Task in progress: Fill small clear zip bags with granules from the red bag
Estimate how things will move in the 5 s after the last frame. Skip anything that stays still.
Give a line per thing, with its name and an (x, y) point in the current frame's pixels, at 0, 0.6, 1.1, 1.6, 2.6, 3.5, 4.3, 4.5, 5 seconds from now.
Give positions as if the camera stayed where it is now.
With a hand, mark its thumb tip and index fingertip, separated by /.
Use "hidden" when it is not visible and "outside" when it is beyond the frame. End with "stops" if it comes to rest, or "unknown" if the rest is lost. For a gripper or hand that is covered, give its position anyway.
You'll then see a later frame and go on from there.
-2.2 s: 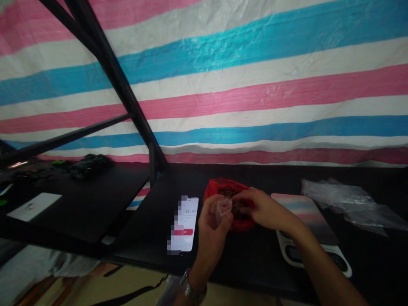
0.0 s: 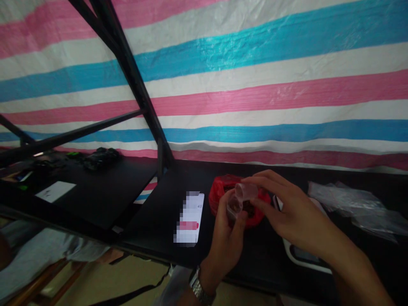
small clear zip bag: (234, 208) (222, 201) (220, 209) (222, 202) (228, 201) (244, 218) (221, 208) (205, 205) (209, 207)
small clear plastic scoop cup: (246, 192) (258, 206) (259, 218) (255, 223) (257, 210) (270, 227) (252, 209) (249, 206) (243, 200)
left hand: (241, 208)/(233, 190) (224, 200)/(220, 188) (230, 208)/(222, 194) (220, 190)/(227, 195) (239, 196)/(240, 196) (257, 222)/(255, 218) (234, 203)/(230, 204) (217, 195)/(214, 201) (220, 197)/(218, 200)
right hand: (252, 193)/(238, 183) (261, 207)/(253, 206) (266, 218)/(252, 214) (262, 226)/(245, 219) (262, 217)/(248, 202) (271, 231)/(251, 225) (250, 207)/(236, 199) (247, 203)/(238, 196) (242, 201)/(238, 195)

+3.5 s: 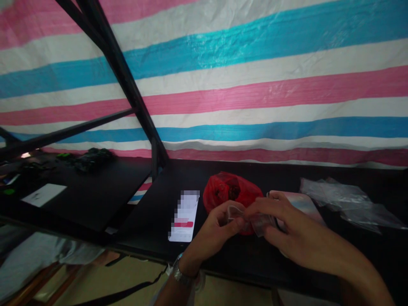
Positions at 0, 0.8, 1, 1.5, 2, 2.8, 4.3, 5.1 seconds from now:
small clear zip bag: (236, 215) (215, 206) (198, 204) (203, 205) (203, 202) (229, 215) (228, 205) (215, 208)
small clear plastic scoop cup: (261, 224) (245, 206) (243, 203) (238, 197) (226, 196) (237, 188) (245, 186) hidden
left hand: (248, 219)/(247, 215) (227, 201)/(224, 202) (210, 193)/(207, 199) (213, 196)/(212, 198) (208, 189)/(212, 193) (239, 214)/(228, 202) (237, 201)/(231, 193) (223, 206)/(221, 202)
right hand: (262, 227)/(243, 222) (243, 204)/(231, 196) (241, 200)/(232, 194) (236, 199)/(233, 192) (226, 196)/(223, 194) (241, 184)/(238, 182) (244, 189)/(241, 180) (238, 189)/(236, 186)

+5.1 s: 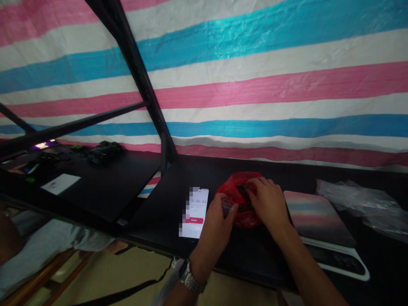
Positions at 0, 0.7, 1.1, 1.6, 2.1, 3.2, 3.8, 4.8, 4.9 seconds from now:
small clear zip bag: (226, 206) (221, 208) (217, 204) (244, 205) (243, 204) (241, 216) (238, 228) (245, 245) (240, 240)
small clear plastic scoop cup: hidden hidden (241, 198) (254, 187) (252, 194) (257, 189) (248, 205) hidden hidden
left hand: (235, 204)/(232, 200) (218, 187)/(218, 193) (230, 197)/(220, 193) (255, 202)/(246, 194) (250, 206)/(245, 192) (254, 210)/(238, 200) (245, 230)/(244, 221) (252, 236)/(249, 233) (247, 231)/(243, 229)
right hand: (250, 188)/(247, 185) (235, 199)/(233, 200) (242, 191)/(238, 194) (258, 182)/(254, 181) (251, 194)/(248, 189) (255, 188)/(253, 179) (258, 200)/(252, 195) (263, 204)/(258, 201) (258, 206)/(252, 203)

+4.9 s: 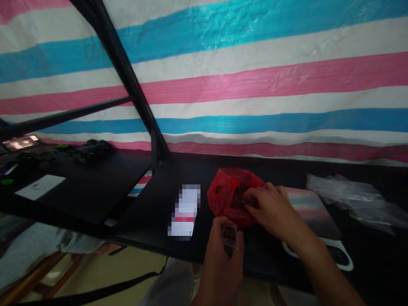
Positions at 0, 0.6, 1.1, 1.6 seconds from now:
small clear zip bag: (229, 237) (230, 232) (238, 218) (233, 217)
small clear plastic scoop cup: hidden (236, 205) (248, 193) (237, 207)
left hand: (237, 229)/(234, 227) (238, 223)/(235, 220) (248, 214)/(239, 207) (245, 216)/(237, 203)
right hand: (249, 203)/(244, 199) (237, 201)/(233, 202) (253, 189)/(248, 189) (244, 211)/(232, 199)

